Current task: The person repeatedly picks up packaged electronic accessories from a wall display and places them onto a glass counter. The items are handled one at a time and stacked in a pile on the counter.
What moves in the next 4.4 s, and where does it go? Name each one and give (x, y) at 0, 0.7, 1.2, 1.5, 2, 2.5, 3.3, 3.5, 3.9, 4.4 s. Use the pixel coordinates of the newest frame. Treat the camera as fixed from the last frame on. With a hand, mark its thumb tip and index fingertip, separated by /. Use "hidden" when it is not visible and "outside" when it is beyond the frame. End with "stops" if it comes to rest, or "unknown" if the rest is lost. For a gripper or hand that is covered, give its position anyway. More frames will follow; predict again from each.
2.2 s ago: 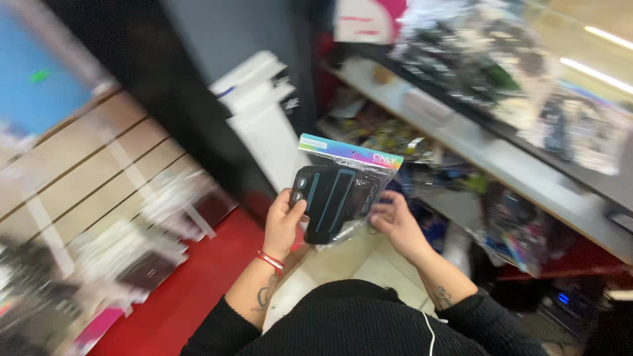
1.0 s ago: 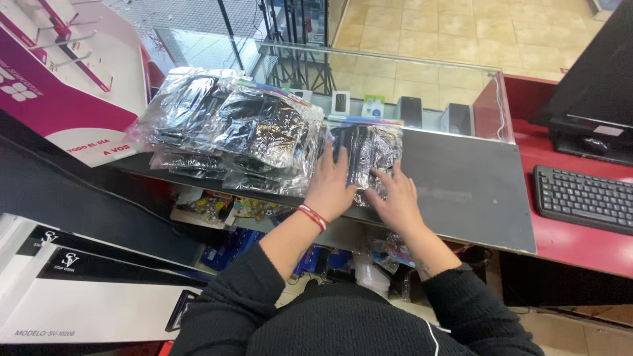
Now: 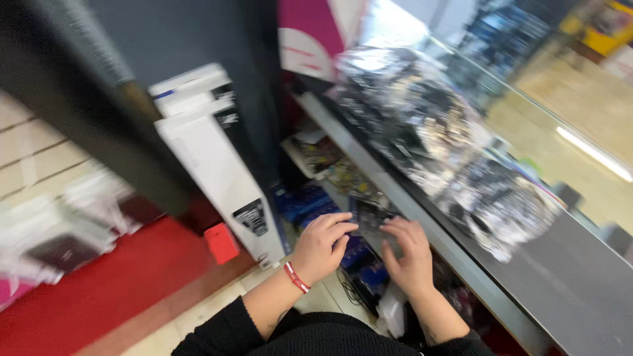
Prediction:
bagged black armband with rainbow header: hidden outside outside outside outside outside outside outside outside (28, 320)
left hand: (347, 236)/(357, 227) outside outside outside outside outside outside outside outside outside/(8, 319)
right hand: (384, 241)/(379, 229) (104, 337)/(99, 328) outside outside outside outside outside outside outside (74, 318)/(86, 289)

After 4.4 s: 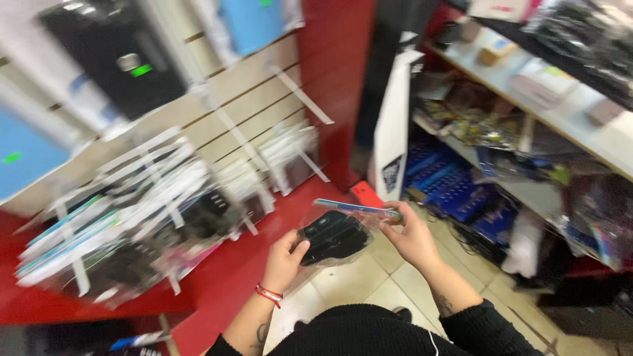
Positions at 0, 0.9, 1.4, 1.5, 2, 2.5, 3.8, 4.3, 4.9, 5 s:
bagged black armband with rainbow header: (339, 233) (594, 184) outside outside outside outside hidden hidden hidden hidden
left hand: (308, 242)/(310, 238) (556, 174)/(559, 148) outside outside outside outside (351, 250)/(343, 234) (240, 274)/(233, 263) (200, 232)/(193, 219) (198, 230)/(193, 221)
right hand: (381, 228)/(383, 205) outside outside outside outside outside (393, 203)/(374, 184) (277, 238)/(257, 224) (197, 216)/(179, 199) (196, 214)/(178, 199)

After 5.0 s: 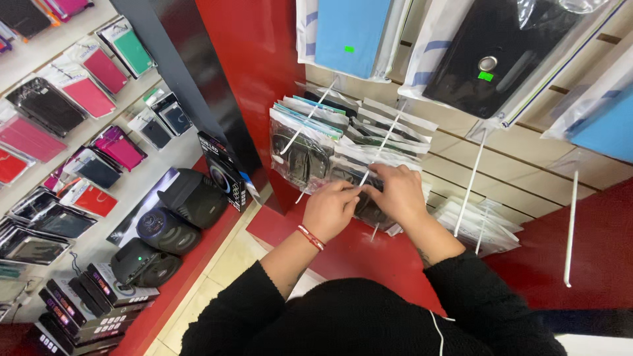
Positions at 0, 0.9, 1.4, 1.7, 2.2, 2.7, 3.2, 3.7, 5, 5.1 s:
bagged black armband with white header: (363, 186) (347, 205) (374, 258) (442, 343) outside outside hidden hidden hidden hidden
left hand: (357, 200)/(361, 191) (327, 198)/(337, 171) (360, 239)/(366, 231) (424, 299)/(432, 298) outside outside unknown
right hand: (367, 189)/(372, 168) (361, 201)/(358, 196) (408, 267)/(408, 259) outside outside outside unknown

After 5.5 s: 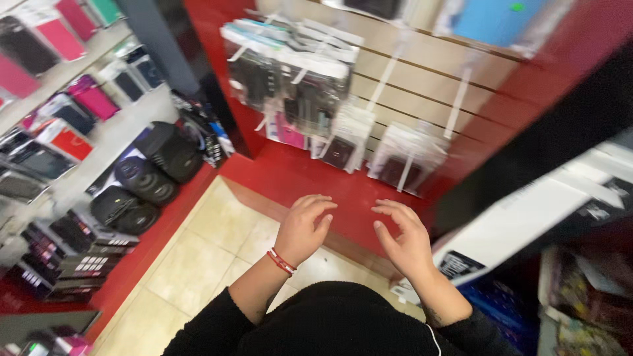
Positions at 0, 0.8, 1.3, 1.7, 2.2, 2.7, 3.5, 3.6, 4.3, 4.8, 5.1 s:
bagged black armband with pale stripes and white header: (312, 99) (312, 99) (312, 97) (306, 102) (295, 122) (321, 143) (479, 343) outside outside outside outside
left hand: (329, 217)/(336, 207) (280, 128)/(284, 121) (298, 91)/(301, 89) (298, 93)/(297, 71) (275, 125)/(277, 113) (297, 129)/(302, 129) (430, 291)/(466, 286) (466, 329)/(507, 324) outside outside outside
right hand: (378, 222)/(374, 211) (308, 99)/(312, 77) (315, 86)/(320, 75) (307, 101)/(311, 99) (305, 117)/(309, 112) (335, 168)/(335, 156) outside outside outside outside outside

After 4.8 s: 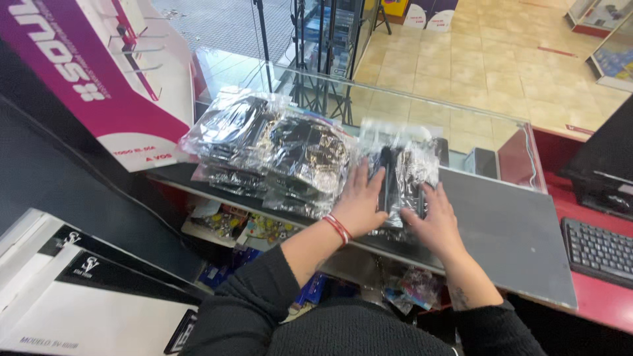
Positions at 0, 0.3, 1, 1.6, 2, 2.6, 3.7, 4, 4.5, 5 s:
left hand: (386, 218)/(382, 170) (384, 212)/(379, 183) (379, 204)/(370, 181) (341, 255)/(335, 243) outside outside unknown
right hand: (400, 211)/(420, 184) (388, 204)/(392, 181) (386, 201)/(384, 181) (377, 251)/(367, 239) (312, 325)/(298, 323) outside unknown

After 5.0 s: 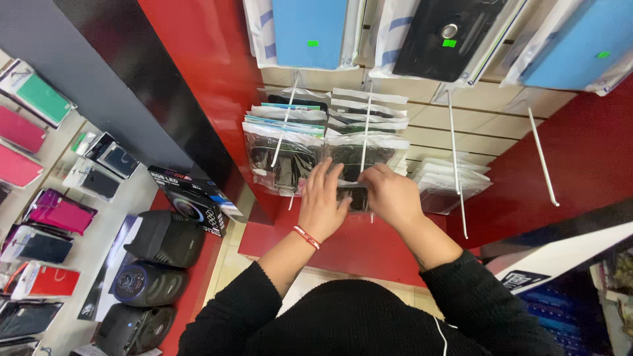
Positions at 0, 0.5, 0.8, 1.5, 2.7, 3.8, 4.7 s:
bagged black armband with white header: (354, 196) (379, 207) (451, 246) outside outside outside hidden
left hand: (346, 200)/(340, 165) (354, 209)/(352, 206) (411, 226)/(414, 228) outside outside outside outside
right hand: (370, 186)/(366, 184) (419, 214)/(413, 209) (483, 278)/(509, 266) outside outside outside outside

